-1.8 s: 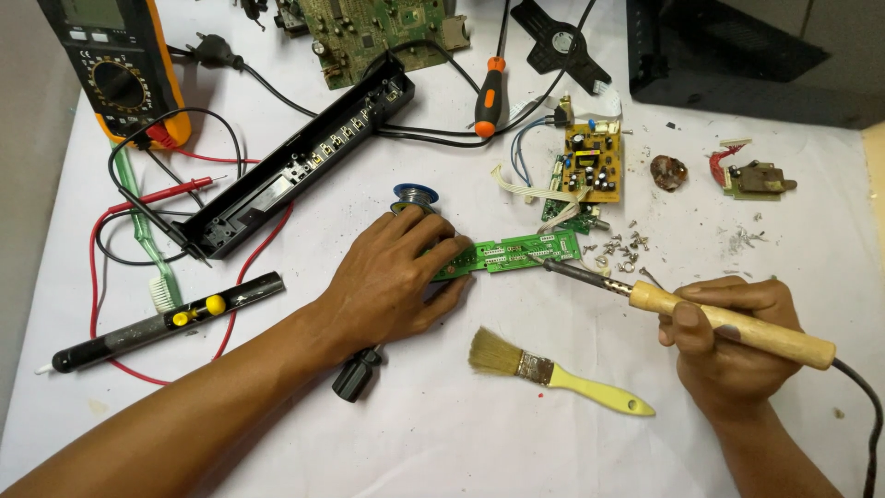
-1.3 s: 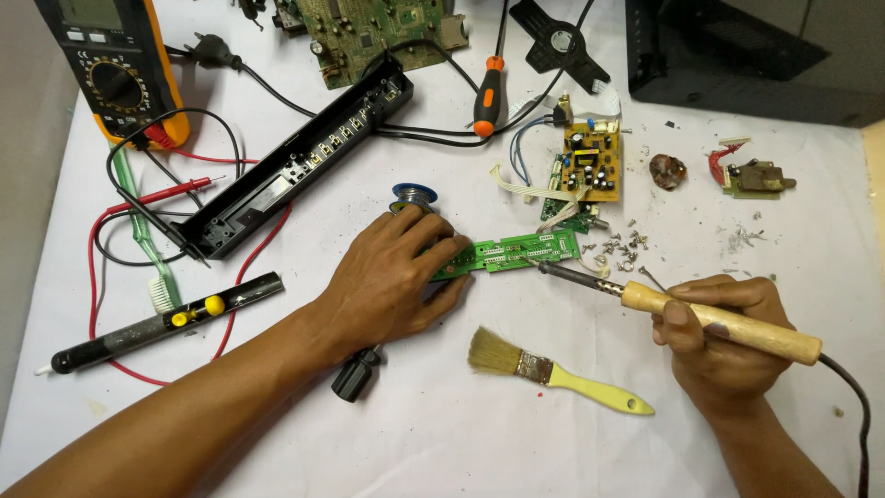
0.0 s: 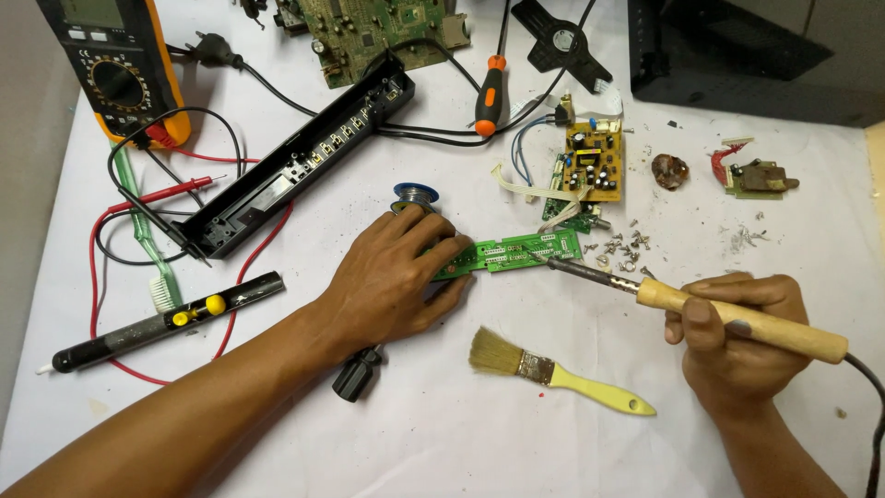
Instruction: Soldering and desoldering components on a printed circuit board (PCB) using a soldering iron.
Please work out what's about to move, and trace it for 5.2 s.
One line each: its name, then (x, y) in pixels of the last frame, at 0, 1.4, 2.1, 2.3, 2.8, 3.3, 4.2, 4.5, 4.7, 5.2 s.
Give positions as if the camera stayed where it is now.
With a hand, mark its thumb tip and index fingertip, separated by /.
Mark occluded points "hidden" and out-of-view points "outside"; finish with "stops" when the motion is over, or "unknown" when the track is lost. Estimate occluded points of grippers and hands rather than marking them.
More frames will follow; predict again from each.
wooden-handled soldering iron: (687, 304) (708, 294) (722, 297) (721, 311) (719, 329) (712, 316) (690, 303) (685, 303) stops
blue spool of solder wire: (415, 201) (418, 203) hidden hidden hidden hidden (471, 267) (469, 269) stops
long green circuit board: (483, 256) (494, 256) (494, 256) (494, 256) (516, 263) (513, 258) (509, 245) stops
left hand: (472, 272)/(466, 247) (446, 225)/(452, 213) (493, 223)/(495, 216) (506, 237)/(510, 227) (500, 250)/(511, 244) (495, 245)/(502, 249) (498, 256)/(495, 252) (497, 256)/(492, 255) stops
right hand: (691, 294)/(705, 299) (720, 282)/(734, 287) (741, 280)/(744, 294) (747, 298)/(749, 304) (741, 317)/(748, 324) (728, 300)/(742, 304) (697, 290)/(705, 291) (693, 293)/(710, 289) (688, 294)/(696, 293) (686, 298)/(697, 299)

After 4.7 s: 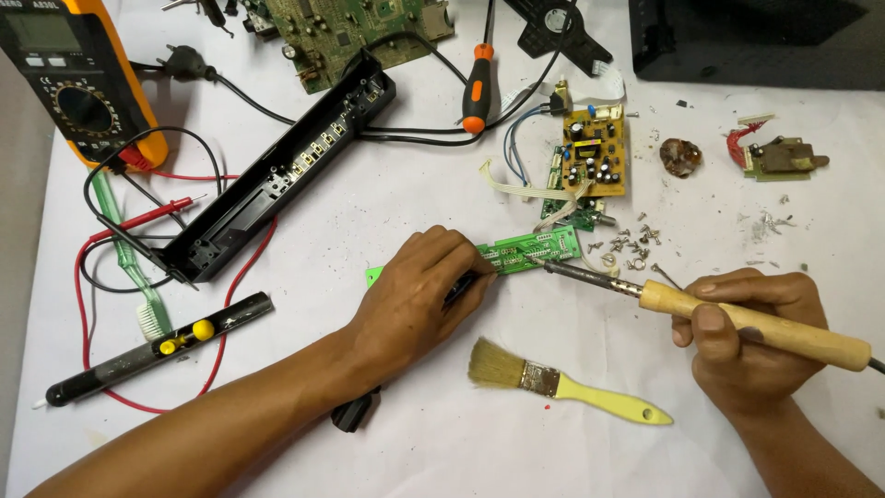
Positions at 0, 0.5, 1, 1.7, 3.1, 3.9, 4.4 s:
right hand: (702, 300)/(712, 297) (699, 304)/(713, 303) (697, 309)/(712, 301) (684, 306)/(693, 300) stops

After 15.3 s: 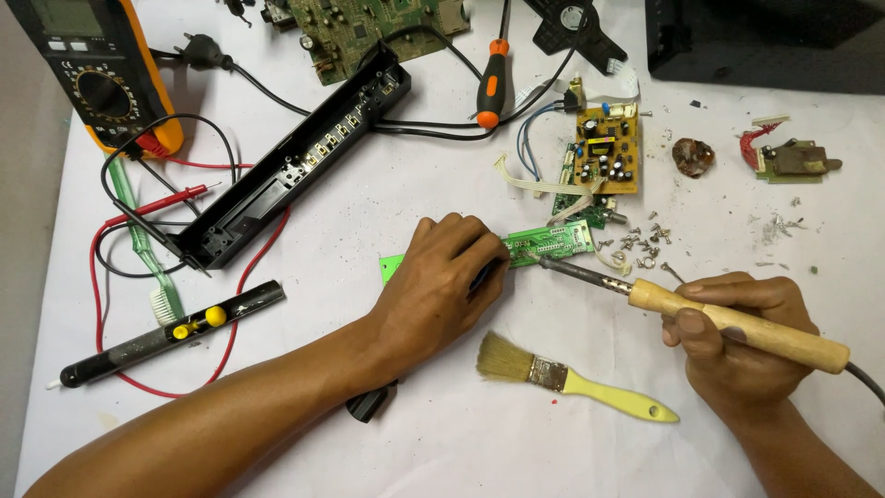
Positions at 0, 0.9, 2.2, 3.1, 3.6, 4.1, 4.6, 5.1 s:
wooden-handled soldering iron: (682, 308) (680, 312) (733, 295) (770, 279) (828, 244) (830, 225) (791, 225) (776, 236)
blue spool of solder wire: (484, 275) (484, 275) (450, 255) (380, 250) (371, 214) (379, 214) (378, 222) (381, 221)
long green circuit board: (514, 249) (515, 249) (485, 254) stops
left hand: (504, 260)/(499, 263) (505, 260)/(498, 265) (482, 231)/(472, 235) (399, 231)/(401, 229) (394, 194)/(393, 190) (402, 194)/(405, 189) (409, 197)/(413, 192) (419, 198)/(421, 191)
right hand: (686, 308)/(700, 295) (681, 311)/(696, 300) (749, 283)/(764, 287) (800, 265)/(796, 266) outside/(842, 240) (877, 214)/(824, 221) (838, 214)/(802, 221) (808, 226)/(802, 233)

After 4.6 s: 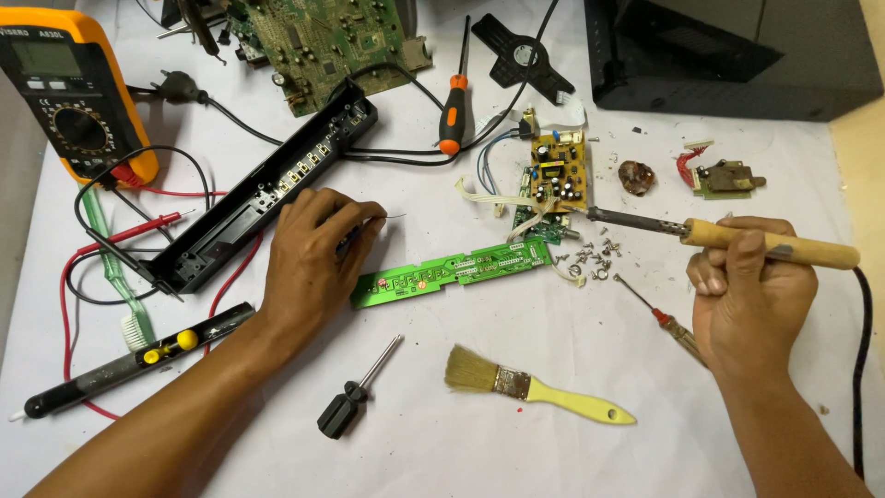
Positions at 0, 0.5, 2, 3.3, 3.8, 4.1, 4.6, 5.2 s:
wooden-handled soldering iron: (719, 237) (708, 247) (661, 280) (633, 306) (645, 305) (639, 306) (634, 309) (641, 308)
blue spool of solder wire: (347, 243) (350, 243) (367, 238) (376, 281) (353, 262) (362, 272) (364, 239) (384, 251)
left hand: (376, 220)/(380, 215) (386, 220)/(387, 214) (400, 237)/(395, 214) (409, 262)/(407, 261) (378, 246)/(380, 248) (391, 251)/(389, 253) (385, 251)/(408, 226) (428, 294)/(420, 260)
right hand: (754, 226)/(729, 233) (732, 238)/(729, 244) (673, 275)/(682, 274) (650, 312)/(663, 299) (666, 297)/(678, 299) (660, 299)/(673, 297) (654, 304)/(666, 299) (661, 296)/(669, 299)

